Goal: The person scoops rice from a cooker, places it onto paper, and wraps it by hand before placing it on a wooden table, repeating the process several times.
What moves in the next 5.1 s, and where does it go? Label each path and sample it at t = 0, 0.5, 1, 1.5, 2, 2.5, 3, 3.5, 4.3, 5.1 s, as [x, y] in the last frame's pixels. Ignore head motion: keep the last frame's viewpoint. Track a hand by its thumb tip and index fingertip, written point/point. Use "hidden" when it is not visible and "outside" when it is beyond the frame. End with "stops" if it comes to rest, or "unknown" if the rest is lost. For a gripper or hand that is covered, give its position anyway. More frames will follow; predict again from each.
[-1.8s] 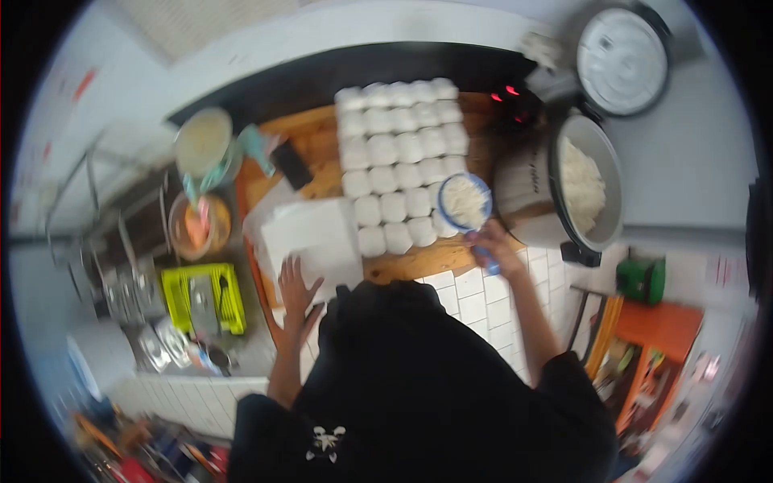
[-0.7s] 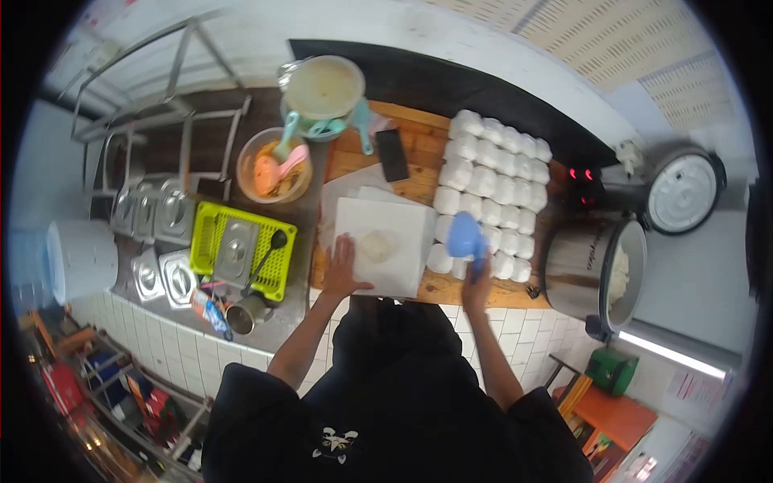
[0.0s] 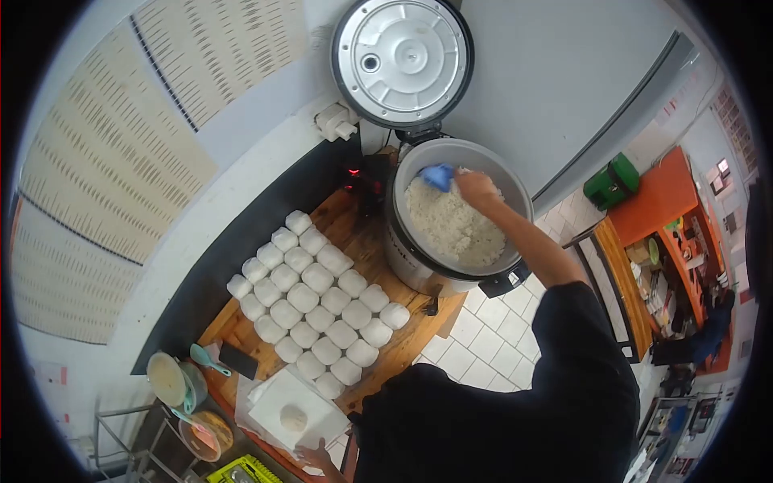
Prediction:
blue plastic rice scoop: [438, 178] [420, 204] [446, 225] [440, 238] [440, 239] [450, 224] [464, 241] stops
left hand: [325, 438]/[293, 446] [323, 439]/[291, 445] [325, 440]/[292, 447] [324, 438]/[292, 446] [324, 438]/[292, 445] [319, 438]/[298, 439] [331, 424]/[324, 424] [330, 428]/[322, 428] [330, 433]/[325, 431] [264, 414]/[260, 407]
right hand: [462, 182]/[463, 176] [439, 200]/[440, 196] [474, 230]/[470, 219] [462, 236]/[468, 235] [462, 241]/[466, 237] [461, 221]/[464, 211] [332, 418]/[332, 411] [336, 418]/[337, 408] [301, 405]/[311, 393] [297, 399]/[303, 381]

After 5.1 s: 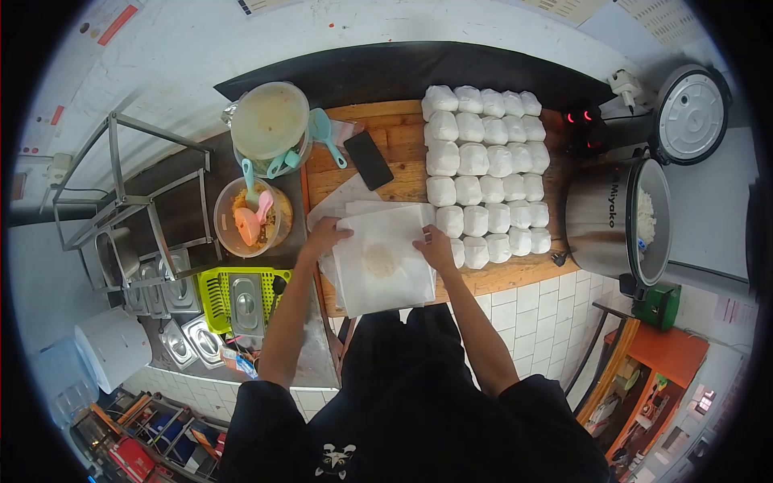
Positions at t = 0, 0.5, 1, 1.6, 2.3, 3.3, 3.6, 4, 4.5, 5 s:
white paper wrapper with rice portion: [382, 260] [382, 270] [380, 271] [380, 284] [380, 281] [382, 273] [378, 271] [382, 275] [383, 273] [383, 283]
left hand: [352, 236]/[345, 224] [361, 310]/[352, 301] [337, 253]/[338, 238] [360, 297]/[362, 290] [375, 301]/[375, 295] [361, 278]/[356, 272] [361, 271]/[353, 264] [361, 285]/[363, 278] [363, 292]/[362, 281] [367, 289]/[368, 282]
right hand: [409, 245]/[424, 231] [421, 306]/[433, 294] [420, 230]/[415, 221] [402, 291]/[379, 277] [391, 313]/[385, 283] [403, 267]/[405, 259] [396, 258]/[398, 250] [402, 272]/[399, 266] [405, 271]/[400, 267] [399, 285]/[392, 271]

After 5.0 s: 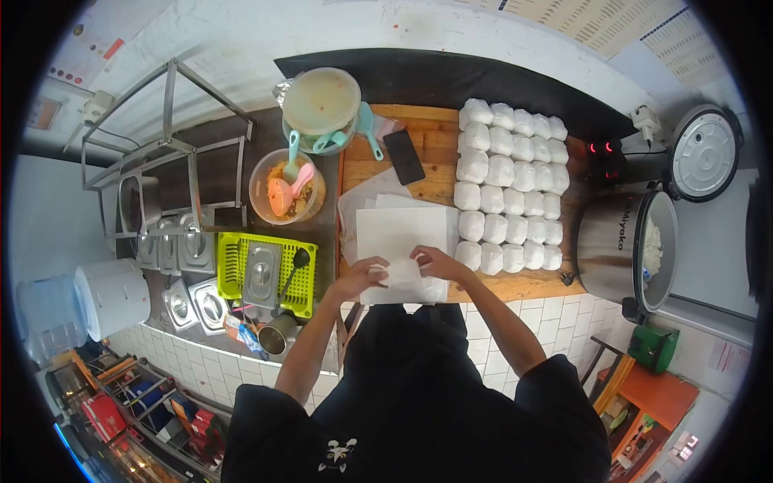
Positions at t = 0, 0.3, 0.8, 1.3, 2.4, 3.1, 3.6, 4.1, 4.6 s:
blue plastic rice scoop: hidden [649, 265] [649, 265] [649, 265] [649, 265] [649, 265] [631, 250] [648, 238] [569, 241]
white paper wrapper with rice portion: [402, 272] [418, 272] [437, 231] [477, 249] [522, 225] [481, 193] [493, 197] [488, 226] [488, 226]
left hand: [386, 275]/[389, 269] [400, 268]/[398, 257] [458, 235]/[436, 217] [491, 263]/[479, 234] [501, 213]/[496, 209] [469, 182]/[445, 176] [466, 177]/[439, 172] [429, 225]/[416, 213] [402, 297]/[388, 259]
right hand: [417, 276]/[413, 262] [431, 273]/[431, 257] [472, 220]/[461, 220] [484, 226]/[465, 216] [528, 217]/[528, 202] [664, 269]/[660, 266] [641, 268]/[645, 259] [645, 256]/[649, 262] [572, 271]/[566, 260]

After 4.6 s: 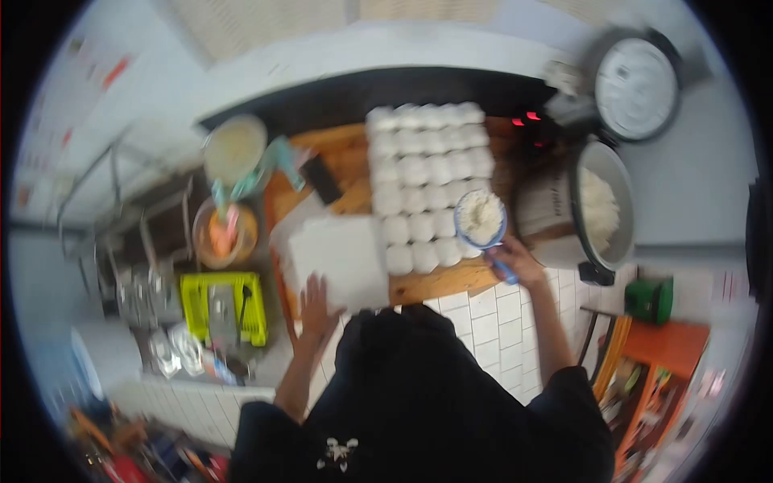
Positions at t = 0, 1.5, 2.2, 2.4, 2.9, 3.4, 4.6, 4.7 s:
blue plastic rice scoop: [481, 221] [644, 201] [617, 205] [612, 204] [603, 201] [600, 199] [581, 198] [580, 204]
left hand: [344, 309]/[322, 277] [330, 291]/[323, 285] [335, 282]/[331, 280] [336, 281]/[331, 280] [337, 281]/[331, 281] [331, 281]/[326, 282] [398, 270]/[393, 268] [405, 266]/[400, 263]
right hand: [490, 251]/[484, 241] [634, 226]/[645, 219] [611, 230]/[621, 221] [607, 231]/[616, 221] [600, 229]/[610, 217] [597, 227]/[607, 215] [593, 206]/[592, 205] [590, 214]/[590, 213]

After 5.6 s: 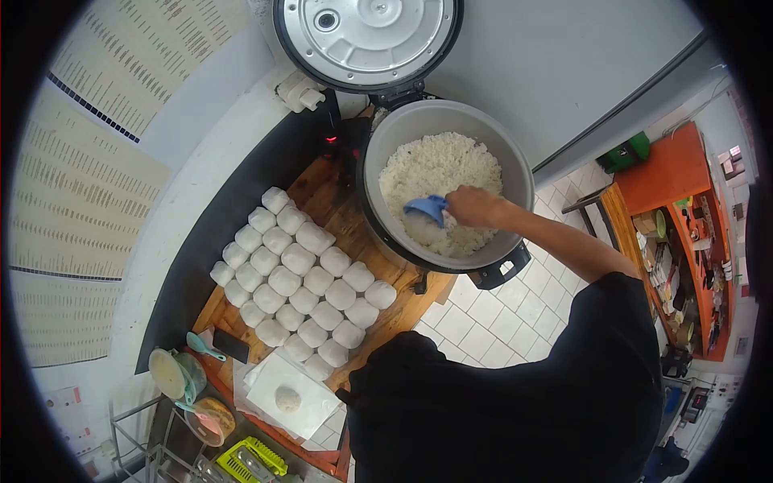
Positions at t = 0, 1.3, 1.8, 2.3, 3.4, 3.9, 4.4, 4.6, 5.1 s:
blue plastic rice scoop: [428, 210] [421, 229] [418, 229] [418, 229] hidden hidden hidden hidden hidden
white paper wrapper with rice portion: [287, 398] [287, 398] [287, 398] [287, 399] [290, 396] [302, 395] [295, 403] [292, 404] [301, 413]
left hand: [321, 373]/[318, 372] [333, 405]/[332, 405] [366, 434]/[368, 436] [340, 455]/[342, 454] [264, 400]/[261, 395] [302, 431]/[300, 426] [261, 407]/[259, 399] [266, 402]/[265, 396] [307, 434]/[301, 428]
right hand: [453, 211]/[459, 207] [452, 228]/[454, 220] [404, 186]/[410, 186] [275, 370]/[269, 362] [282, 385]/[283, 368] [325, 415]/[330, 395] [286, 367]/[279, 365] [276, 387]/[268, 387] [305, 412]/[282, 413]

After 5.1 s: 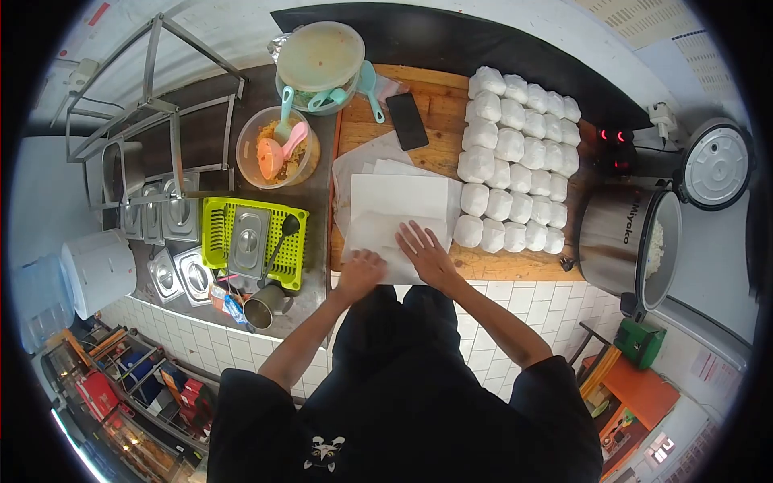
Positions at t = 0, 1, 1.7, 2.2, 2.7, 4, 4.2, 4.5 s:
white paper wrapper with rice portion: [393, 248] [396, 232] [398, 230] [399, 235] [402, 236] [437, 223] [453, 240] [479, 214]
left hand: [378, 273]/[380, 263] [382, 233]/[377, 228] [377, 232]/[374, 225] [370, 250]/[375, 241] [385, 241]/[386, 231] [470, 261]/[457, 212] [485, 288]/[485, 221] [481, 200]/[482, 199]
right hand: [421, 255]/[400, 233] [413, 234]/[422, 229] [420, 232]/[422, 226] [423, 249]/[422, 240] [418, 235]/[419, 228] [492, 213]/[463, 200] [486, 218]/[452, 192] [499, 228]/[515, 209]

